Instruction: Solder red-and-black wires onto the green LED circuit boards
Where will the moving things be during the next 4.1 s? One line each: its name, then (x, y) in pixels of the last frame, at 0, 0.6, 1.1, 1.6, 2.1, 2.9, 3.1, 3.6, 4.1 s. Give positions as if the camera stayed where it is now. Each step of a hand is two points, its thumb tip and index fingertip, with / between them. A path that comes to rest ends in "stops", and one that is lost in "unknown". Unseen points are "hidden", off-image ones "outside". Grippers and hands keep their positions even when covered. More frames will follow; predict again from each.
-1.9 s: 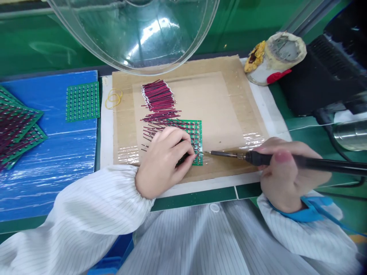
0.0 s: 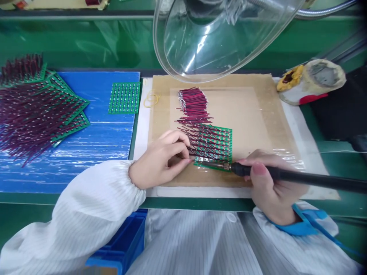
black soldering iron: (279, 174) (273, 173) (283, 171) outside (361, 125) (297, 172) (286, 175) (278, 176) (276, 174)
red-and-black wire: hidden hidden hidden hidden (206, 105) (198, 158) (192, 159) (189, 159) (188, 159)
left hand: (190, 159)/(189, 162) (190, 159)/(188, 161) (190, 159)/(189, 162) (201, 116)/(198, 117) (201, 109)/(208, 109) (195, 159)/(199, 159) (192, 158)/(191, 161) stops
right hand: (248, 165)/(243, 163) (248, 165)/(243, 163) (270, 159)/(256, 161) outside/(346, 133) (335, 117)/(357, 94) (270, 163)/(257, 162) (256, 164)/(248, 164) (246, 169)/(242, 165) (247, 166)/(243, 163)

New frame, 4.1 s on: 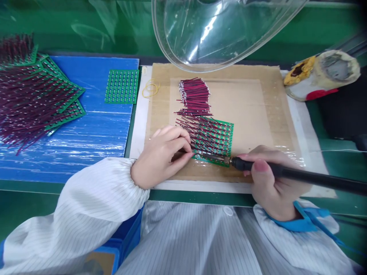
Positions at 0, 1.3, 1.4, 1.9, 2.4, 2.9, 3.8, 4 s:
black soldering iron: (278, 170) (332, 166) (338, 160) (316, 170) (310, 170) (297, 173) (285, 173) (284, 176)
red-and-black wire: hidden (206, 108) (210, 130) (237, 160) (216, 151) (196, 155) stops
left hand: (192, 151)/(190, 154) (204, 112)/(208, 111) (216, 131)/(215, 131) (243, 168)/(235, 164) (210, 154)/(215, 152) (197, 153)/(196, 157) stops
right hand: (247, 161)/(244, 158) (317, 155)/(300, 148) (306, 150)/(311, 132) (243, 160)/(277, 133) (265, 154)/(273, 132) (275, 162)/(263, 162) (254, 164)/(249, 161) (254, 167)/(248, 163)

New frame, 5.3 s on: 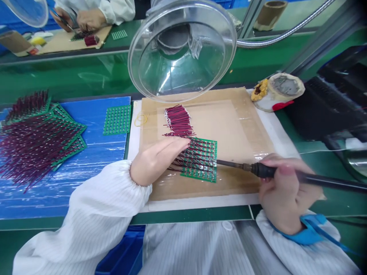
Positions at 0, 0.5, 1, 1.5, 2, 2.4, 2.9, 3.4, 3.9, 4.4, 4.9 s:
black soldering iron: (292, 175) (293, 176) (280, 182) (263, 184) (264, 184) (263, 185) (262, 184) (303, 162) (361, 133) (341, 134) (310, 166)
red-and-black wire: (188, 142) (187, 154) (191, 169) (190, 173) (190, 172) (189, 172) (190, 172) hidden hidden hidden hidden
red-and-black wire: hidden hidden hidden hidden hidden hidden hidden hidden hidden (181, 126) (195, 148)
left hand: (182, 151)/(191, 144) (183, 155)/(191, 151) (189, 170)/(192, 170) (191, 172)/(191, 174) (190, 172)/(189, 174) (190, 171)/(189, 173) (190, 171)/(189, 174) (191, 155)/(188, 157) (187, 130)/(184, 131) (184, 127)/(184, 128) (193, 152)/(198, 150)
right hand: (281, 164)/(267, 166) (278, 164)/(265, 167) (261, 173)/(249, 175) (243, 175)/(235, 175) (242, 176)/(237, 175) (240, 176)/(235, 176) (239, 176)/(233, 176) (304, 149)/(280, 154) (346, 119)/(364, 99) (314, 126)/(327, 106) (296, 157)/(277, 151)

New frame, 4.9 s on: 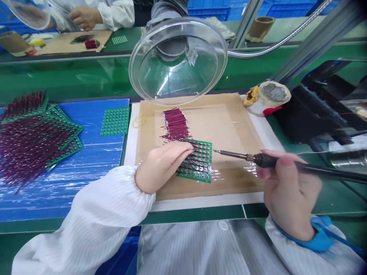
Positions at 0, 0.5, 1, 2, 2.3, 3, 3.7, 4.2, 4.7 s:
black soldering iron: (294, 165) (277, 176) (259, 182) (259, 186) (257, 185) (273, 177) (287, 176) (283, 173) (273, 188)
red-and-black wire: (191, 148) (191, 171) (188, 173) (188, 174) (188, 173) hidden hidden hidden hidden
red-and-black wire: hidden hidden hidden hidden hidden hidden (179, 126) (189, 140) (193, 175)
left hand: (188, 152)/(193, 151) (191, 172)/(193, 173) (190, 174)/(190, 176) (191, 174)/(190, 175) (191, 173)/(190, 175) (192, 172)/(190, 175) (179, 128)/(181, 128) (187, 145)/(190, 144) (195, 175)/(195, 177)
right hand: (282, 157)/(265, 151) (267, 167)/(252, 169) (239, 175)/(232, 175) (241, 178)/(236, 177) (238, 178)/(233, 176) (263, 166)/(253, 167) (269, 167)/(261, 167) (264, 167)/(257, 165) (245, 178)/(242, 179)

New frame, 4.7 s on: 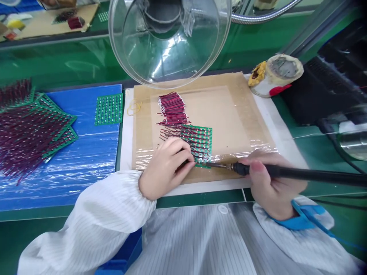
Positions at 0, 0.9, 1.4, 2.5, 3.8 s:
black soldering iron: (276, 171) (271, 169) hidden (333, 135) (293, 152)
left hand: (194, 162)/(194, 164) (194, 161)/(193, 164) (195, 153)/(191, 156) (181, 117)/(181, 117) (171, 115)/(174, 115)

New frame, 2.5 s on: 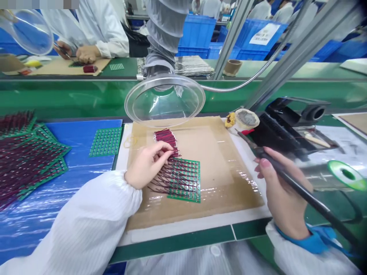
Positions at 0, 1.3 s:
black soldering iron: (284, 174) (262, 187)
left hand: (173, 153)/(174, 152) (165, 150)/(167, 150)
right hand: (261, 163)/(268, 149) (238, 177)/(238, 168)

